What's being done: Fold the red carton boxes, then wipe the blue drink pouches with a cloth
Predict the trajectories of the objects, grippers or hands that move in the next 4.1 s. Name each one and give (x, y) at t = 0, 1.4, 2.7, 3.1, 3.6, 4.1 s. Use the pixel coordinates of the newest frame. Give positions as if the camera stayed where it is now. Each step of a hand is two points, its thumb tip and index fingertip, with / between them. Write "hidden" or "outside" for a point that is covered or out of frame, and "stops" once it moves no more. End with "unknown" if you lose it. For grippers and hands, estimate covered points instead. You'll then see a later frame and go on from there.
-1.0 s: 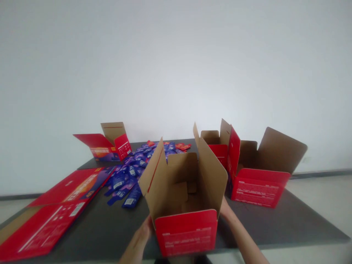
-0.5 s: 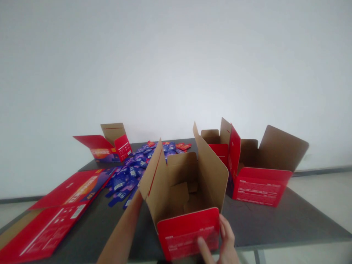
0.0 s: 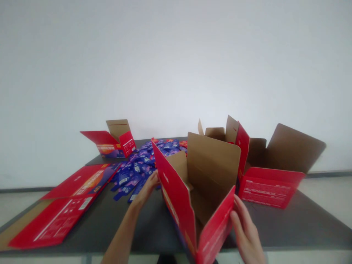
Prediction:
red carton box: (198, 202) (202, 177) (194, 173) (195, 171) (198, 171) (202, 168)
red carton box: (271, 175) (271, 175) (271, 175) (271, 175) (266, 169) (268, 177)
left hand: (164, 173)/(167, 169) (179, 193)/(167, 167) (175, 198)/(163, 177) (165, 191)/(158, 174) (181, 153)/(177, 143) (188, 152)/(188, 141)
right hand: (230, 213)/(232, 196) (231, 199)/(241, 182) (232, 205)/(234, 192) (309, 197)/(330, 184) (269, 173)/(261, 170) (274, 183)/(266, 183)

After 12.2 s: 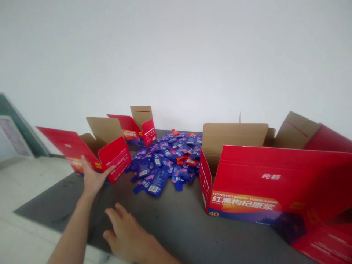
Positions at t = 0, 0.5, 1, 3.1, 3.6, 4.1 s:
red carton box: (253, 180) (253, 180) (261, 184) hidden hidden (86, 192)
red carton box: (93, 153) (110, 145) (106, 151) stops
left hand: (114, 165)/(82, 157) (125, 153)/(98, 146) (239, 197)/(228, 147) unknown
right hand: (104, 239)/(107, 211) (116, 232)/(113, 209) outside unknown

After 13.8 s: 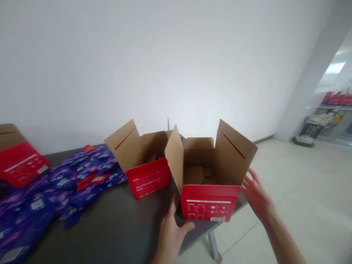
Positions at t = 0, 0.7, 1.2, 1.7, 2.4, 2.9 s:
red carton box: (147, 166) (147, 166) (159, 153) (156, 153) (118, 211) (112, 187)
red carton box: (208, 183) (211, 168) (209, 168) (201, 167) (192, 161) (172, 159)
left hand: (188, 222)/(175, 195) (145, 202)/(123, 190) (156, 172)/(142, 164) (155, 164)/(157, 148) (104, 223)/(113, 219) (112, 188)/(118, 181)
right hand: (248, 180)/(241, 167) (229, 183)/(238, 165) (227, 182)/(247, 162) (208, 170)/(204, 146) (201, 163)/(200, 171) (179, 159)/(173, 163)

